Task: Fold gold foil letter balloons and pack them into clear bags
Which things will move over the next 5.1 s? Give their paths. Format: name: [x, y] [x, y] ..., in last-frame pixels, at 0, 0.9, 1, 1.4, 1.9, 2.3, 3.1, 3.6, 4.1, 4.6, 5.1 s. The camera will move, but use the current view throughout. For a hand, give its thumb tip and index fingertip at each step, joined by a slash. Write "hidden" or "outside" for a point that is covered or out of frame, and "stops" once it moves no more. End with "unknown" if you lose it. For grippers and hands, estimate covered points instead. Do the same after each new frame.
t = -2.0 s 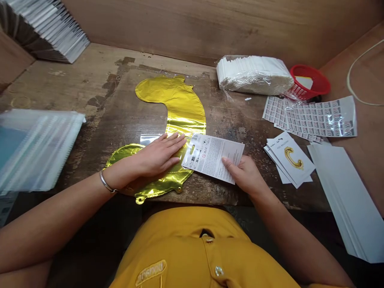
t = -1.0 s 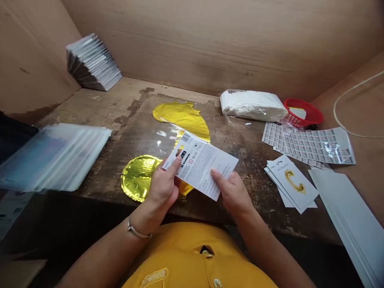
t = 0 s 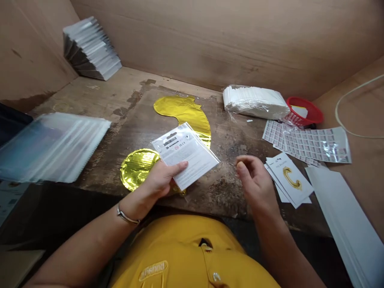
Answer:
white paper-wrapped straw: hidden hidden hidden hidden hidden [242, 139] [208, 164] [208, 163] hidden hidden hidden
left hand: [193, 164]/[191, 154] [195, 170]/[197, 155] [195, 170]/[197, 156] [194, 170]/[197, 156] [194, 171]/[196, 155] [198, 169]/[196, 156] [197, 173]/[197, 145] [193, 173]/[198, 147] [193, 175]/[202, 152] [173, 179]/[181, 174] [172, 178]/[181, 174]
right hand: [227, 166]/[227, 165] [239, 106]/[238, 104] [240, 106]/[237, 105] [252, 110]/[249, 108] [244, 115]/[244, 116] [249, 154]/[247, 152] [211, 169]/[213, 175] [210, 164]/[209, 165] [206, 163]/[202, 160] [194, 174]/[191, 175] [182, 184]/[177, 185]

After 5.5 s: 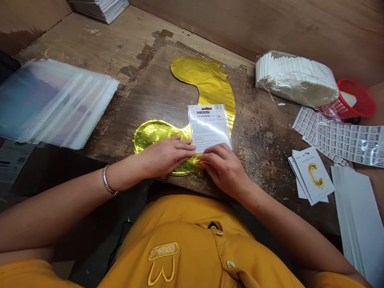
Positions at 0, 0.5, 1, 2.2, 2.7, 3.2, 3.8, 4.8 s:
white printed balloon card: [209, 129] [208, 132] [212, 133] [228, 125] outside outside hidden hidden
clear plastic bag: [209, 130] [208, 134] [212, 134] [228, 125] outside outside hidden hidden
gold foil letter C balloon: [217, 99] [217, 99] [217, 99] [217, 99] [217, 99] [217, 99] [208, 128] [210, 127]
left hand: [188, 158]/[197, 155] [197, 156]/[197, 157] [206, 159]/[204, 156] [209, 133]/[205, 104] outside unknown
right hand: [200, 163]/[196, 164] [208, 160]/[208, 164] [260, 232]/[258, 240] [238, 136]/[229, 133] [206, 136]/[198, 135] [206, 136]/[198, 138] [212, 160]/[206, 151] [212, 161]/[207, 151]

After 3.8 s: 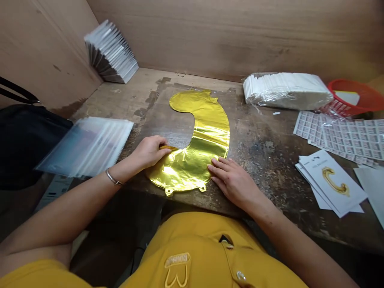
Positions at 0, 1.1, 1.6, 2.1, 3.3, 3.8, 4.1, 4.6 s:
gold foil letter C balloon: [208, 146] [208, 145] [207, 145] [208, 148] [203, 144] [194, 133] [191, 138] [188, 133]
left hand: [169, 148]/[165, 149] [179, 141]/[175, 142] [175, 144]/[180, 151] [190, 176]/[194, 160] [198, 169]/[204, 169] [188, 163]/[190, 161] [174, 146]/[177, 137] [170, 139]/[169, 128]
right hand: [214, 176]/[207, 167] [214, 176]/[208, 167] [215, 178]/[209, 168] [212, 150]/[208, 154] [218, 134]/[218, 138] [185, 115]/[185, 117] [182, 118]/[182, 118] [184, 164]/[185, 143]

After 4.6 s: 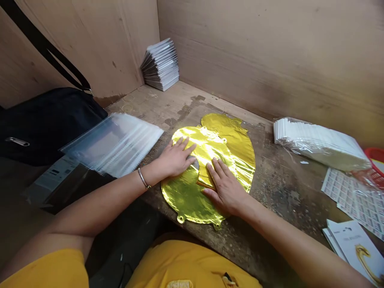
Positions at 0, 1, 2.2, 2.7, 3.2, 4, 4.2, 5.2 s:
gold foil letter C balloon: [215, 158] [214, 156] [227, 178] [219, 178] [221, 161] stops
left hand: [194, 158]/[195, 145] [188, 139]/[184, 129] [220, 217]/[217, 216] [215, 183]/[219, 182] [206, 162]/[205, 145] [213, 142]/[208, 131] [213, 145]/[209, 146] [221, 170]/[223, 154]
right hand: [202, 189]/[207, 165] [203, 204]/[205, 175] [238, 215]/[232, 192] [239, 201]/[230, 199] [234, 170]/[240, 179] [236, 170]/[240, 177] [236, 170]/[241, 177] [236, 169]/[235, 172]

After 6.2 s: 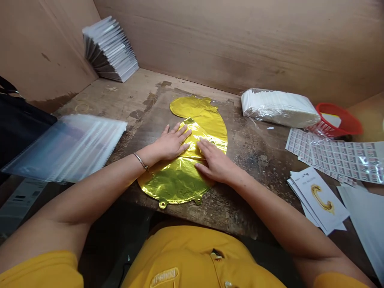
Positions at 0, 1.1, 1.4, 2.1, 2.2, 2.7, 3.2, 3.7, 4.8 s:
gold foil letter C balloon: [194, 142] [198, 157] [195, 153] [194, 154] [194, 153] [201, 173] [205, 181] [204, 173] [203, 166]
left hand: [189, 145]/[192, 131] [180, 163]/[179, 164] [179, 159]/[182, 158] [184, 170]/[192, 166] [184, 169]/[191, 166] [207, 196]/[202, 194] [191, 192]/[205, 184] [196, 181]/[194, 184] [193, 181]/[203, 171]
right hand: [198, 163]/[196, 143] [208, 166]/[207, 171] [206, 156]/[208, 162] [204, 160]/[203, 156] [199, 166]/[196, 161] [209, 184]/[203, 183] [220, 192]/[208, 185] [219, 181]/[217, 187] [212, 178]/[207, 170]

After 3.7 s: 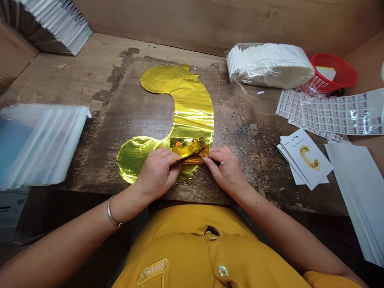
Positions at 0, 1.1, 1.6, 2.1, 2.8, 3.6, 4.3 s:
gold foil letter C balloon: [189, 152] [187, 145] outside outside [357, 177] [189, 147] hidden
white printed balloon card: [307, 157] [307, 157] [307, 157] [311, 157] [316, 157] [181, 141] [191, 144]
left hand: [181, 161]/[180, 165] [178, 162]/[188, 151] [276, 150]/[293, 138] unknown
right hand: [205, 158]/[204, 164] [198, 156]/[193, 148] outside outside/[375, 204] [358, 187]/[355, 189] [196, 145]/[202, 154] [201, 156]/[205, 160]

